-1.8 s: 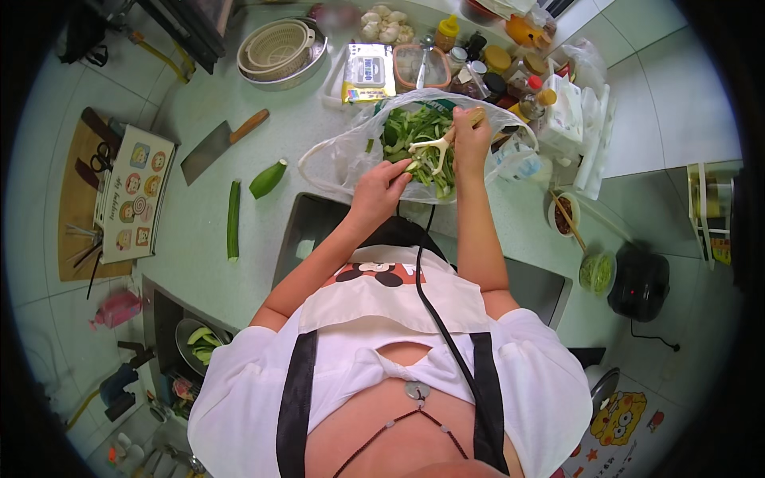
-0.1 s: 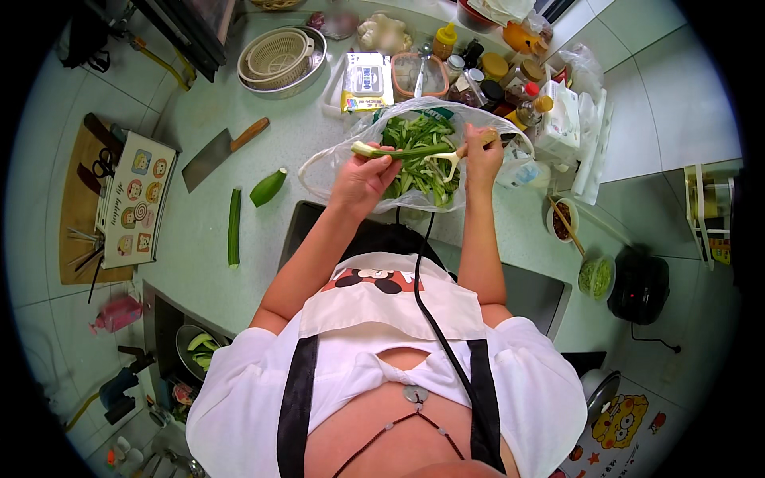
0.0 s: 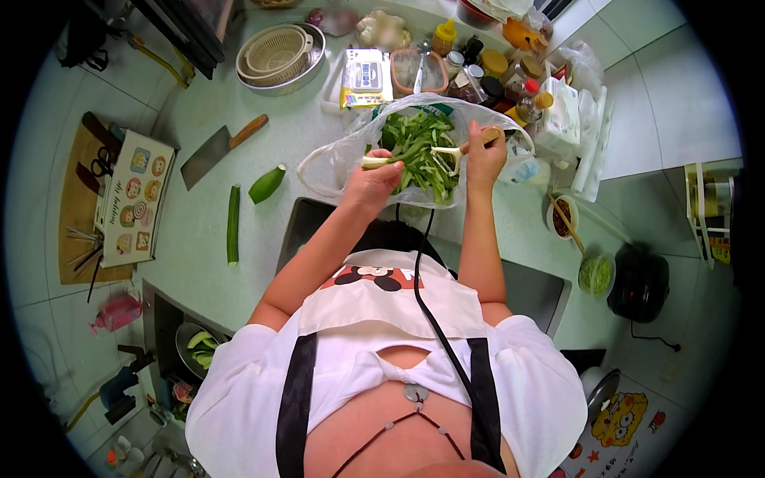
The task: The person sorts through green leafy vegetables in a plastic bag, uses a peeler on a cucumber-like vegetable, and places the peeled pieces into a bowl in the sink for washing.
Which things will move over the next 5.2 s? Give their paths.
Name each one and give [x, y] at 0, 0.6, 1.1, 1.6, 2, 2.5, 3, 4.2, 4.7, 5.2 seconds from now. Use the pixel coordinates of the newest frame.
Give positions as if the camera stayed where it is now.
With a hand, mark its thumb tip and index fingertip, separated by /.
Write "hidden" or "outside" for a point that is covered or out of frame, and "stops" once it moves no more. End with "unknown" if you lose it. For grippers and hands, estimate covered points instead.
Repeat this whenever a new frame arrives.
cream Y-shaped peeler with wooden handle: [464, 148] [459, 152] [452, 148] [436, 155] [444, 146] [448, 136] [446, 137] [440, 142] [451, 133] [426, 150]
thin green gourd piece, partly peeled: [393, 159] [408, 177] [407, 183] [405, 184] [405, 178] [400, 171] [398, 172] [395, 177] stops
left hand: [397, 163]/[388, 153] [400, 177]/[408, 172] [401, 189]/[409, 183] [402, 183]/[412, 178] [398, 185]/[411, 177] [386, 185]/[397, 181] [389, 177]/[401, 182] [391, 179]/[401, 176] [392, 180]/[400, 171] [389, 174]/[398, 169]
right hand: [474, 124]/[478, 135] [473, 127]/[475, 138] [459, 121]/[465, 130] [444, 124]/[449, 133] [452, 120]/[456, 126] [460, 113]/[463, 122] [456, 113]/[461, 123] [452, 120]/[452, 128] [461, 111]/[466, 123] [433, 124]/[438, 132]

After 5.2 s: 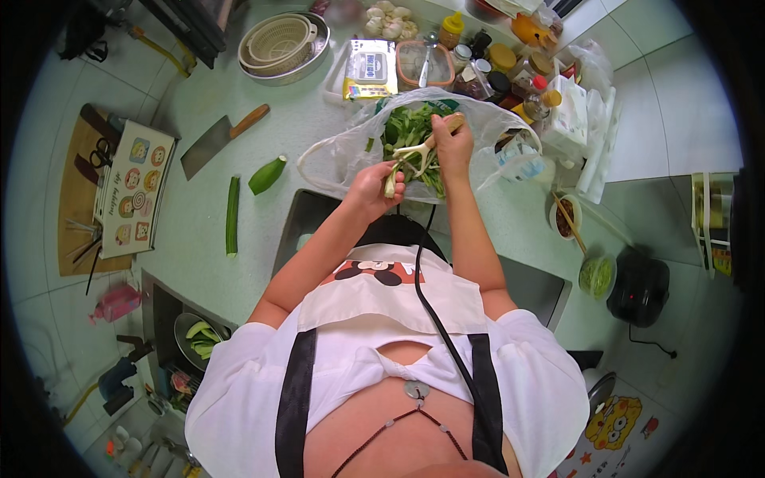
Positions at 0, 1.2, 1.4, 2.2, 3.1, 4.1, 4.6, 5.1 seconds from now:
cream Y-shaped peeler with wooden handle: [429, 143] [457, 126] [451, 131] [460, 130] [456, 127] [459, 135] [440, 136] [441, 138]
thin green gourd piece, partly peeled: [394, 170] [390, 151] [396, 152] [393, 158] [393, 166] [414, 171] [413, 178] [407, 173]
left hand: [390, 168]/[400, 163] [398, 156]/[400, 145] [400, 150]/[404, 141] [393, 158]/[401, 152] [392, 158]/[402, 159] [413, 181]/[415, 174] [409, 188]/[415, 180] [406, 179]/[411, 168]
right hand: [437, 118]/[441, 126] [469, 109]/[474, 118] [463, 110]/[468, 119] [473, 108]/[475, 118] [469, 104]/[473, 113] [468, 112]/[474, 122] [443, 110]/[449, 117] [446, 111]/[449, 118]

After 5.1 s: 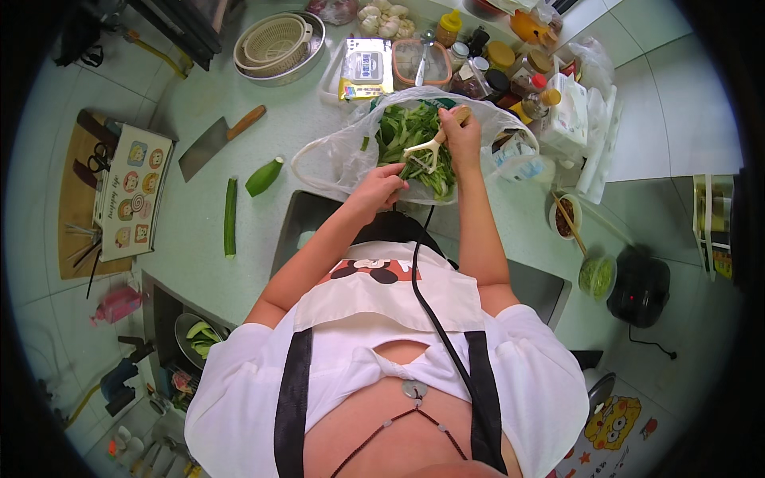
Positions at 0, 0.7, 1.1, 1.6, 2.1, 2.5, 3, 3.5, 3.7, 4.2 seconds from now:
cream Y-shaped peeler with wooden handle: [439, 139] [437, 134] [448, 124] [429, 138] [452, 125] [444, 126] [452, 130] [455, 130] [460, 126] [465, 130]
thin green gourd piece, partly peeled: [404, 174] [402, 176] [400, 176] [397, 174] [400, 170] [399, 166] [397, 166] [397, 163] [389, 160] [385, 164]
left hand: [403, 180]/[408, 168] [400, 177]/[408, 173] [394, 185]/[404, 183] [396, 182]/[397, 177] [391, 183]/[390, 180] [384, 189]/[387, 176] [383, 190]/[386, 177] [382, 182]/[386, 164] [383, 166]/[390, 164] [376, 170]/[392, 154]
right hand: [443, 111]/[447, 118] [442, 108]/[445, 114] [454, 102]/[459, 111] [430, 113]/[435, 120] [456, 102]/[462, 112] [452, 103]/[457, 113] [457, 107]/[463, 117] [457, 109]/[463, 118] [476, 105]/[476, 117] [487, 108]/[487, 117]

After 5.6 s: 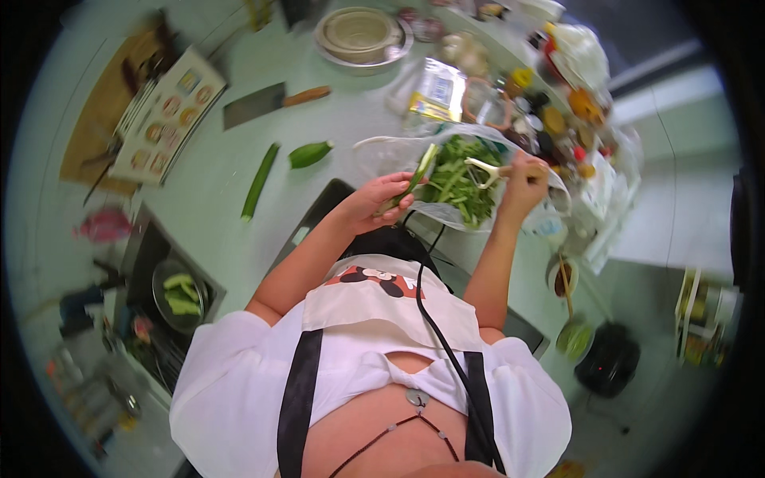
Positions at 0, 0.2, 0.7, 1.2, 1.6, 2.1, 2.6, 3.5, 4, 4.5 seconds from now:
cream Y-shaped peeler with wooden handle: [504, 171] [438, 147] [268, 196] [275, 191] [376, 194] [478, 193] [520, 220] [487, 200] [483, 182] [485, 164]
thin green gourd piece, partly peeled: [414, 180] [347, 173] [183, 274] hidden hidden hidden hidden hidden hidden hidden
long straight green gourd piece: [259, 180] [259, 180] [259, 180] [259, 180] [265, 175] [318, 157] [451, 199] [456, 186] [453, 188] [442, 192]
left hand: [404, 184]/[421, 178] [339, 177]/[354, 168] [198, 276]/[194, 273] [210, 239]/[204, 233] [268, 192]/[257, 180] [301, 172]/[326, 164] [436, 189]/[451, 203] [445, 180]/[457, 193] [441, 184]/[450, 194] [430, 182]/[441, 195]
right hand: [517, 151]/[519, 161] [453, 121]/[458, 129] [258, 167]/[265, 171] [271, 163]/[280, 166] [388, 165]/[394, 171] [507, 176]/[505, 184] [547, 210]/[543, 216] [510, 167]/[509, 174] [500, 154]/[499, 161] [494, 146]/[491, 151]

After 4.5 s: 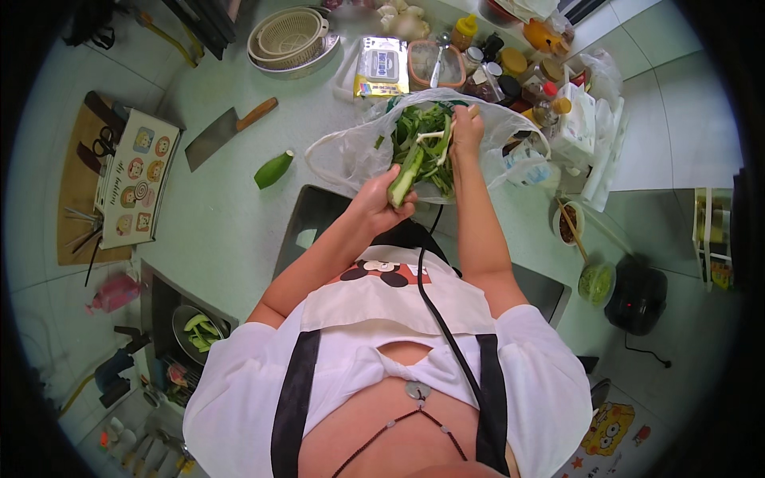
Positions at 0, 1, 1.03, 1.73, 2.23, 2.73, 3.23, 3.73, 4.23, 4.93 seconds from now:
cream Y-shaped peeler with wooden handle: [452, 128] [432, 152] [434, 150] [469, 124] [448, 168] [449, 161] [469, 135] [447, 144] [454, 135] [463, 129]
long straight green gourd piece: [409, 171] [410, 186] [411, 186] [409, 175] [415, 171] [421, 169] [419, 175] [416, 178] [407, 183] [404, 174]
left hand: [395, 164]/[410, 174] [397, 178]/[410, 186] [397, 178]/[410, 186] [397, 169]/[416, 181] [402, 167]/[419, 176] [410, 165]/[426, 172] [407, 171]/[420, 179] [403, 173]/[417, 182] [402, 174]/[418, 185] [395, 167]/[418, 177]
right hand: [456, 107]/[454, 113] [439, 118]/[439, 125] [439, 118]/[439, 124] [475, 106]/[482, 115] [458, 128]/[460, 136] [458, 123]/[459, 131] [483, 108]/[484, 117] [452, 115]/[452, 122] [461, 105]/[462, 112] [475, 107]/[478, 117]

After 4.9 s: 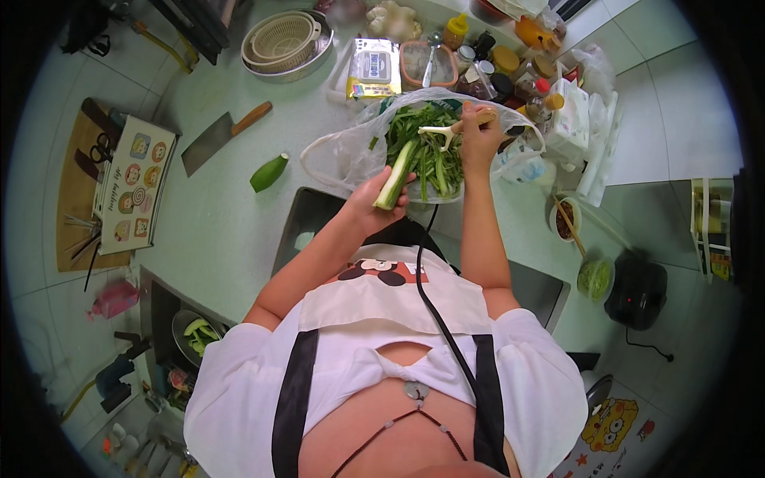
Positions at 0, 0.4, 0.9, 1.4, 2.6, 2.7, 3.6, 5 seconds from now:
cream Y-shaped peeler with wooden handle: [457, 128] [460, 120] [490, 133] [464, 159] [459, 140] [446, 150] [431, 141] [459, 128]
long straight green gourd piece: [398, 173] [397, 167] [394, 167] [407, 165] [410, 170] [412, 170] [403, 181] [394, 191]
left hand: [390, 167]/[413, 177] [390, 161]/[409, 168] [388, 161]/[405, 168] [398, 156]/[415, 165] [403, 162]/[415, 170] [405, 161]/[418, 167] [398, 164]/[414, 176] [406, 194]/[403, 187]
right hand: [468, 105]/[472, 115] [474, 109]/[477, 112] [513, 150]/[514, 137] [480, 135]/[479, 138] [467, 112]/[467, 116] [452, 118]/[451, 117] [435, 112]/[435, 116] [467, 107]/[471, 111]

